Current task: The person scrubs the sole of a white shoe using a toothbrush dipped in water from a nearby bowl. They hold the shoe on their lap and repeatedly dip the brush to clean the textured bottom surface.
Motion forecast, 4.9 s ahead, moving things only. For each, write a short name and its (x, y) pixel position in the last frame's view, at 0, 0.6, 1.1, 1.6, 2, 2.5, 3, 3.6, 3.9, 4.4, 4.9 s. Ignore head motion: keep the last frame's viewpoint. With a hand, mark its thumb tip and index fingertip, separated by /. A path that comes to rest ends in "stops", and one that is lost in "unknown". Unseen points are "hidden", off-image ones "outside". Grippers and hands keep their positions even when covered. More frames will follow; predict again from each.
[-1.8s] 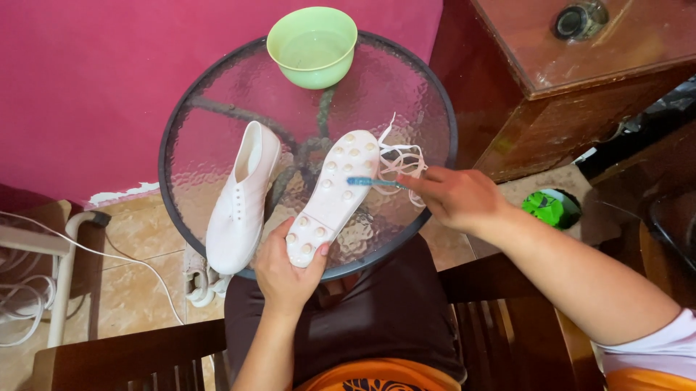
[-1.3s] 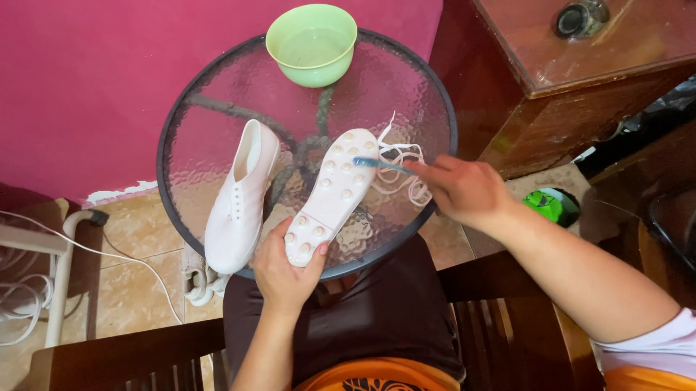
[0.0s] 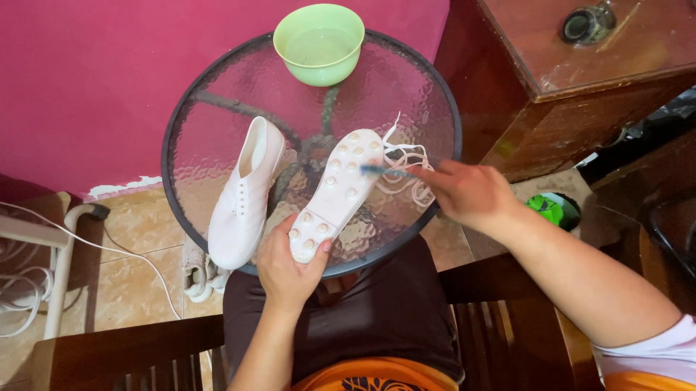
blue toothbrush: (391, 171) (395, 167) (394, 171) (377, 151) (385, 156) (376, 169) (372, 160) (379, 158) stops
right hand: (433, 182)/(411, 174) (436, 178)/(421, 170) (435, 182)/(417, 174) (416, 162)/(399, 154) (421, 165)/(412, 161) (415, 169)/(403, 165) (412, 165)/(409, 164) (417, 162)/(406, 159) (421, 159)/(410, 154) (418, 160)/(408, 160) (420, 160)/(410, 160)

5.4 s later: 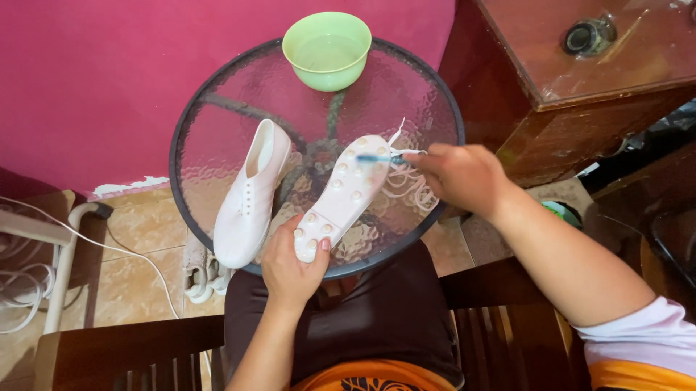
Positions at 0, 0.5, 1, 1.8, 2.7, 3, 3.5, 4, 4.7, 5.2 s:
blue toothbrush: (386, 160) (374, 161) (371, 161) (376, 153) (363, 165) (363, 166) (366, 163) (368, 158) stops
right hand: (423, 168)/(416, 169) (407, 173)/(397, 169) (408, 169)/(399, 166) (415, 163)/(403, 159) (404, 171)/(391, 168) (405, 172)/(392, 170) (408, 171)/(397, 168) (410, 170)/(395, 164) (415, 163)/(404, 162) (413, 166)/(398, 164)

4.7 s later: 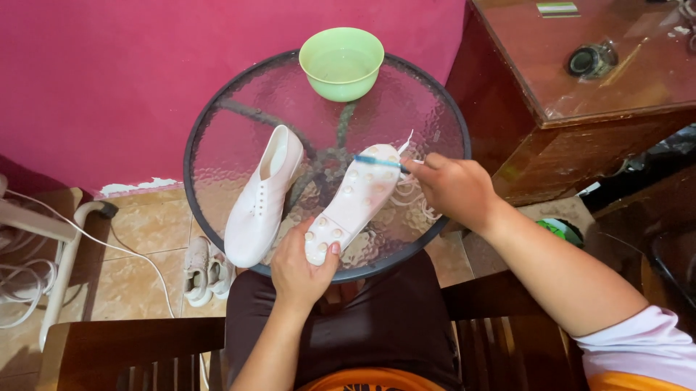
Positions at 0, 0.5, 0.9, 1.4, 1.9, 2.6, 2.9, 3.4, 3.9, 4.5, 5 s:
right hand: (424, 173)/(414, 171) (422, 176)/(408, 173) (410, 176)/(413, 181) (423, 169)/(411, 167) (416, 180)/(407, 177) (416, 180)/(403, 178) (421, 174)/(411, 170) (418, 178)/(407, 173) (423, 174)/(410, 171) stops

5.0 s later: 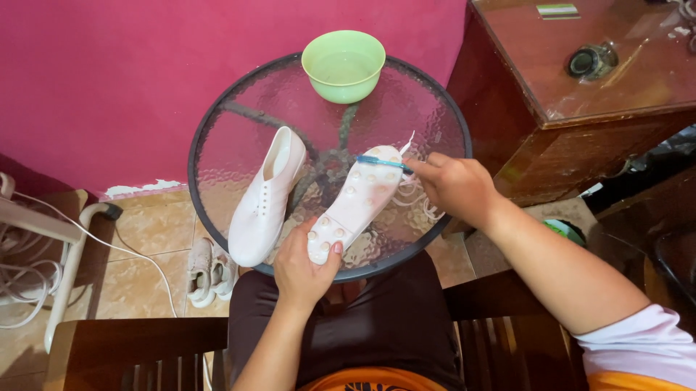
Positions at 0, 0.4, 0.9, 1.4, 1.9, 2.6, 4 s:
blue toothbrush: (386, 163) (379, 175) (380, 160) (378, 167) (375, 176) (378, 172) (382, 162)
right hand: (425, 173)/(411, 168) (417, 182)/(405, 179) (419, 173)/(409, 170) (414, 179)/(400, 174) (411, 184)/(398, 180) (411, 182)/(399, 177) (418, 174)/(408, 169)

